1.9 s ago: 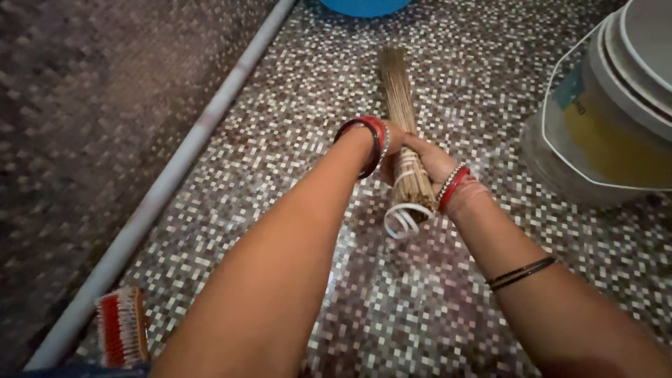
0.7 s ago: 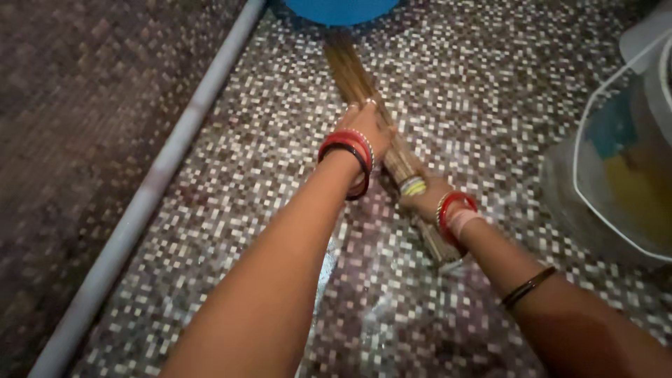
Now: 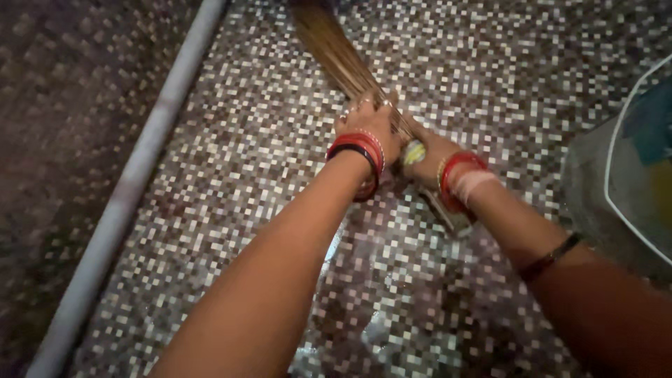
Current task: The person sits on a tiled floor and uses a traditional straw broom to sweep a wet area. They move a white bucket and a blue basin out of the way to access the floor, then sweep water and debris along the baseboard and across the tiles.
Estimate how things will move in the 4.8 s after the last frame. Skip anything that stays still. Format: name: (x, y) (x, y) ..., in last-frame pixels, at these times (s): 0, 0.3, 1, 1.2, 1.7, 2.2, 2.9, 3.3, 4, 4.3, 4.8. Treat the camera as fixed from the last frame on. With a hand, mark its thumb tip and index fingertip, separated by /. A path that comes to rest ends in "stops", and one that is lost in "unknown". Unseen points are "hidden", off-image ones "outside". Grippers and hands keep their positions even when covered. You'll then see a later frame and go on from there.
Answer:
straw broom: (376, 103) (395, 76) (439, 77) (440, 73) (494, 69) (466, 82) (614, 51) (608, 57) (606, 62) (602, 56) (620, 51)
blue basin with white rim: outside outside outside outside outside outside outside outside (309, 130) (245, 156) (228, 148)
left hand: (406, 141)/(390, 95) (406, 123)/(397, 74) (426, 67)/outside (386, 72)/(384, 7) outside outside unknown
right hand: (400, 174)/(401, 114) (436, 132)/(412, 61) (483, 109)/(480, 77) (492, 110)/(487, 80) (559, 125)/(557, 87) (510, 135)/(526, 100) (577, 83)/(580, 109) (569, 85)/(593, 102) (567, 100)/(589, 110) (561, 92)/(592, 100) (561, 82)/(588, 87)

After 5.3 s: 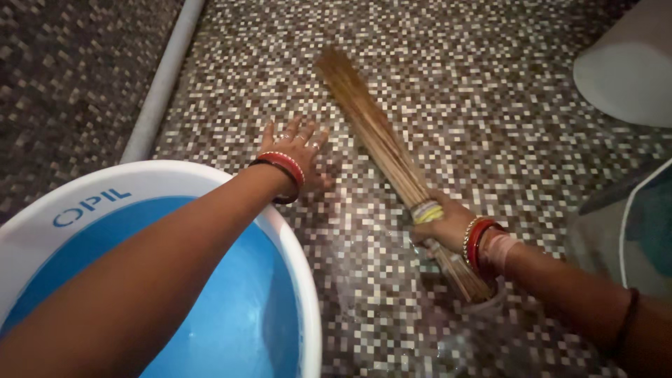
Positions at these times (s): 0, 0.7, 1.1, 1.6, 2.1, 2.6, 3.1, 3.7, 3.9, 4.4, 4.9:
straw broom: (399, 170) (402, 153) (384, 157) (424, 164) (411, 156) (393, 156) (382, 160) (403, 90) (371, 118) (354, 98) (314, 148)
blue basin with white rim: (173, 305) (173, 305) (148, 333) outside outside outside hidden hidden hidden hidden hidden
left hand: (333, 181)/(326, 128) (278, 190)/(200, 126) (302, 187)/(262, 198) (329, 207)/(284, 181) (259, 269)/(237, 258) (220, 364)/(203, 338) (301, 244)/(252, 212) (290, 250)/(218, 217) (279, 261)/(213, 228) (287, 263)/(208, 236) (285, 262)/(204, 235)
right hand: (416, 235)/(429, 193) (404, 215)/(421, 180) (411, 192)/(413, 190) (457, 200)/(454, 163) (452, 192)/(451, 163) (418, 195)/(428, 161) (414, 215)/(422, 165) (423, 141)/(431, 100) (396, 167)/(401, 125) (370, 147)/(378, 109) (377, 179)/(356, 138)

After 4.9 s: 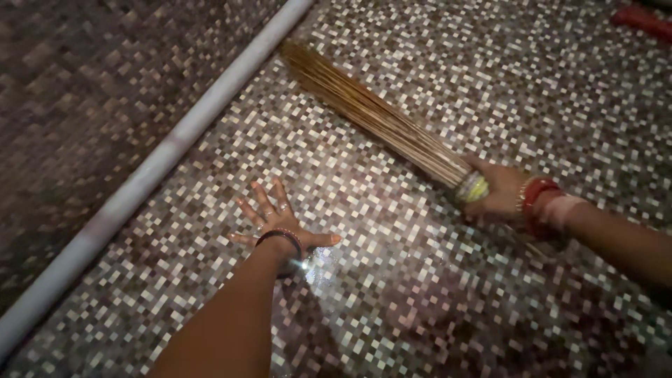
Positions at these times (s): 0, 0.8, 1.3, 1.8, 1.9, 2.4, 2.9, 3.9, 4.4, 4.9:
straw broom: (415, 147) (403, 177) (495, 136) (393, 189) (412, 170) (463, 154) (454, 129) (514, 122) (391, 181) (522, 213)
right hand: (466, 211)/(462, 157) (467, 235)/(459, 178) (502, 200)/(518, 160) (457, 250)/(450, 197) (468, 235)/(465, 182) (479, 216)/(488, 175) (493, 212)/(505, 149) (524, 202)/(540, 154) (450, 247)/(446, 191) (467, 243)/(491, 236)

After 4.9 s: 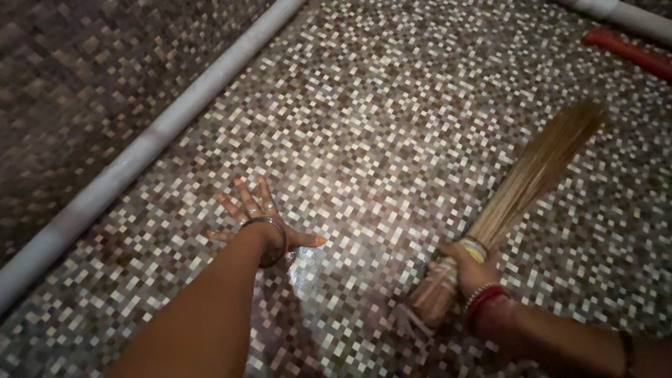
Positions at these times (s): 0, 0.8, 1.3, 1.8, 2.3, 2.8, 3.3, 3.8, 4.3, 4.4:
straw broom: (499, 215) (540, 198) (415, 145) (466, 133) (438, 125) (384, 148) (386, 190) (396, 186) (435, 165) (458, 158)
left hand: (325, 245)/(261, 180) (324, 245)/(261, 181) (323, 244)/(258, 179) (323, 245)/(260, 180) (323, 246)/(260, 181) (323, 248)/(262, 182) (296, 261)/(237, 184) stops
right hand: (446, 244)/(469, 237) (470, 221)/(472, 219) (416, 200)/(416, 189) (458, 191)/(457, 185) (448, 184)/(451, 153) (415, 209)/(422, 163) (458, 251)/(450, 190) (437, 252)/(438, 202) (455, 237)/(459, 200) (462, 223)/(468, 191)

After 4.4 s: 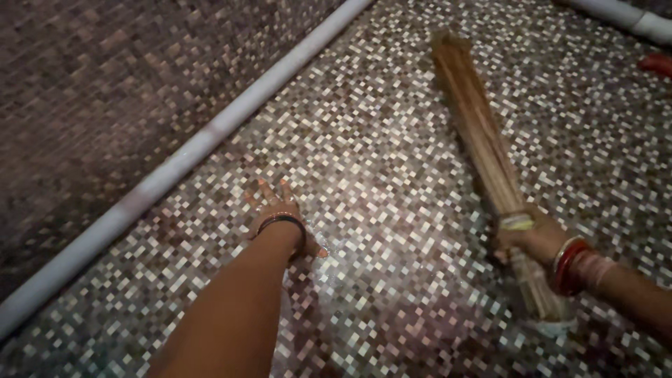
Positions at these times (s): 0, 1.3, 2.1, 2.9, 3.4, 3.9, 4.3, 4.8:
straw broom: (498, 176) (431, 204) (435, 200) (456, 176) (457, 188) (417, 202) (414, 228) (451, 192)
right hand: (497, 241)/(505, 210) (464, 265)/(472, 216) (464, 265)/(468, 211) (469, 236)/(474, 209) (485, 263)/(494, 222) (445, 263)/(449, 220) (480, 289)/(474, 228) (467, 250)/(474, 216)

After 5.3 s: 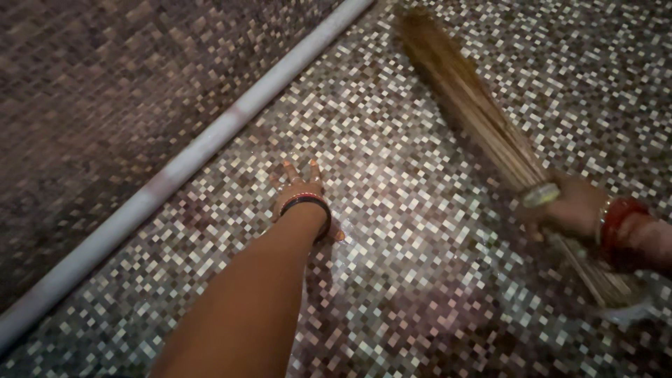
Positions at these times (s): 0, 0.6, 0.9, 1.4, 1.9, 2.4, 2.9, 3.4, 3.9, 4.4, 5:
straw broom: (509, 155) (454, 218) (506, 194) (454, 214) (549, 167) (522, 159) (476, 146) (592, 154) (458, 132) (505, 134) (557, 133)
left hand: (344, 242)/(311, 159) (344, 241)/(290, 173) (340, 233)/(286, 175) (345, 240)/(282, 178) unknown
right hand: (519, 220)/(527, 192) (518, 288)/(501, 227) (528, 259)/(534, 216) (505, 289)/(504, 238) (524, 228)/(526, 220) (503, 226)/(503, 210) (475, 204)/(475, 192) (521, 161)/(516, 171) (473, 190)/(473, 185) (510, 205)/(518, 176) (541, 204)/(555, 171)

